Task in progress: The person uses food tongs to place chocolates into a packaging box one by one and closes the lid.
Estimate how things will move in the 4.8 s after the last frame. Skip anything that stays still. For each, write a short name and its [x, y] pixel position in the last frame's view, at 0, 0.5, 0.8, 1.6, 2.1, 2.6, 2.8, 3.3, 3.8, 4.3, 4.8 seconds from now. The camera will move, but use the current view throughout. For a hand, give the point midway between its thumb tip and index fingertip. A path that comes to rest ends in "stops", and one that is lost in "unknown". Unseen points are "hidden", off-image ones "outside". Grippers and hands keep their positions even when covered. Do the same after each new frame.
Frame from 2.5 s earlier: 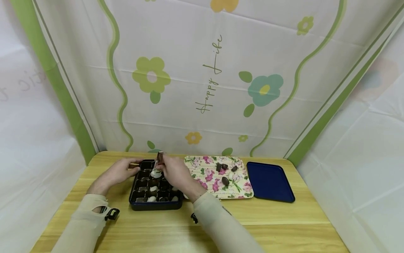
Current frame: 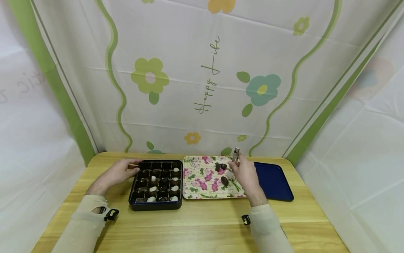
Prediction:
metal food tongs with white tips: [234, 161] [236, 163] [237, 161] [222, 164] [222, 164] [215, 168] [214, 168] [198, 158] [173, 156] [160, 156] [170, 155]
white chocolate: [230, 176] [230, 176] [230, 175] [209, 178] [209, 178] [209, 180] [208, 178] [192, 169] [167, 165] [156, 166] [157, 170]
right hand: [231, 162] [235, 164] [236, 162] [222, 164] [222, 163] [212, 171] [212, 170] [194, 160] [170, 157] [155, 159] [165, 156]

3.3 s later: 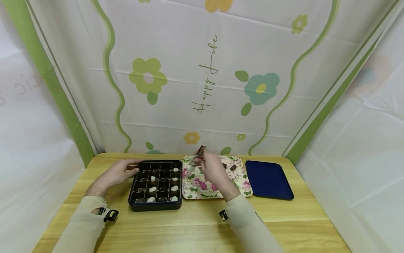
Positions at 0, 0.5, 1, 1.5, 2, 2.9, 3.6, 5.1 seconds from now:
metal food tongs with white tips: [198, 157] [173, 156] [159, 156] [169, 155] [199, 153] [232, 162] [231, 170] [225, 172]
white chocolate: [191, 169] [167, 165] [155, 167] [156, 170] stops
right hand: [194, 160] [169, 157] [154, 159] [165, 156] [193, 155] [229, 165] [229, 172] [223, 175]

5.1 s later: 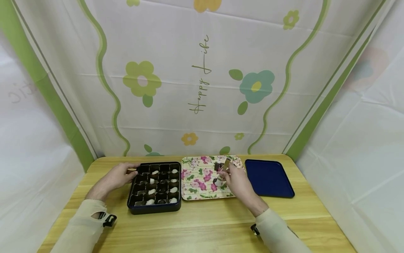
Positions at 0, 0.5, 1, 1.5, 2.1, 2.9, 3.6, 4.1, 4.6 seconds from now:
metal food tongs with white tips: [223, 171] [217, 169] [191, 165] [157, 175] [139, 188] [158, 174] [208, 153] [227, 153] [230, 155]
oval dark chocolate: [216, 181] [208, 177] [183, 174] [152, 184] [136, 200] stops
right hand: [222, 175] [214, 170] [188, 168] [157, 177] [135, 194] [155, 176] [203, 155] [224, 153] [229, 156]

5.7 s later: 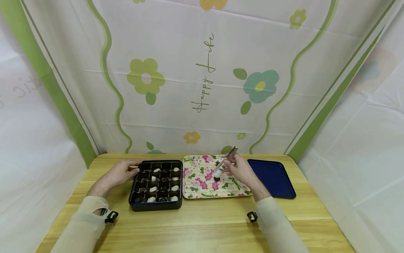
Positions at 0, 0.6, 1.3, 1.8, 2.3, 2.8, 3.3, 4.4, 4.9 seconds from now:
metal food tongs with white tips: [225, 161] [220, 167] [203, 160] [177, 162] [151, 171] [143, 176] [164, 165] [223, 154] [224, 158]
round dark chocolate: [217, 179] [216, 177] [195, 171] [170, 172] [146, 181] [139, 187] stops
right hand: [225, 162] [221, 170] [200, 163] [174, 166] [149, 174] [141, 180] [160, 168] [218, 156] [222, 161]

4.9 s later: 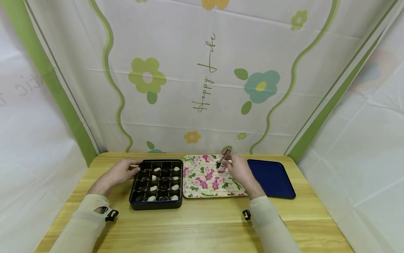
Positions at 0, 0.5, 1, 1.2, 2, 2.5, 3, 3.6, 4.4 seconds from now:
metal food tongs with white tips: [224, 158] [228, 155] [228, 159] [226, 157] [213, 162] [189, 156] [161, 162] [144, 168] [163, 160]
rectangular dark chocolate: [218, 165] [218, 165] [215, 175] [214, 173] [209, 170] [182, 165] [156, 171] [142, 177] [144, 179]
right hand: [223, 161] [226, 157] [228, 157] [225, 158] [213, 164] [186, 159] [158, 164] [142, 170] [160, 161]

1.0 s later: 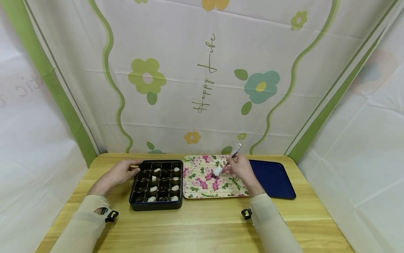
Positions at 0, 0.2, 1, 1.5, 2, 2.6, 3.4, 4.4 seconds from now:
metal food tongs with white tips: [228, 160] [226, 158] [213, 162] [189, 157] [161, 163] [144, 168] [163, 161] [226, 152]
rectangular dark chocolate: [215, 175] [214, 174] [209, 170] [182, 166] [156, 172] [142, 178] stops
right hand: [228, 158] [225, 158] [213, 165] [186, 159] [158, 164] [142, 171] [160, 162] [224, 153]

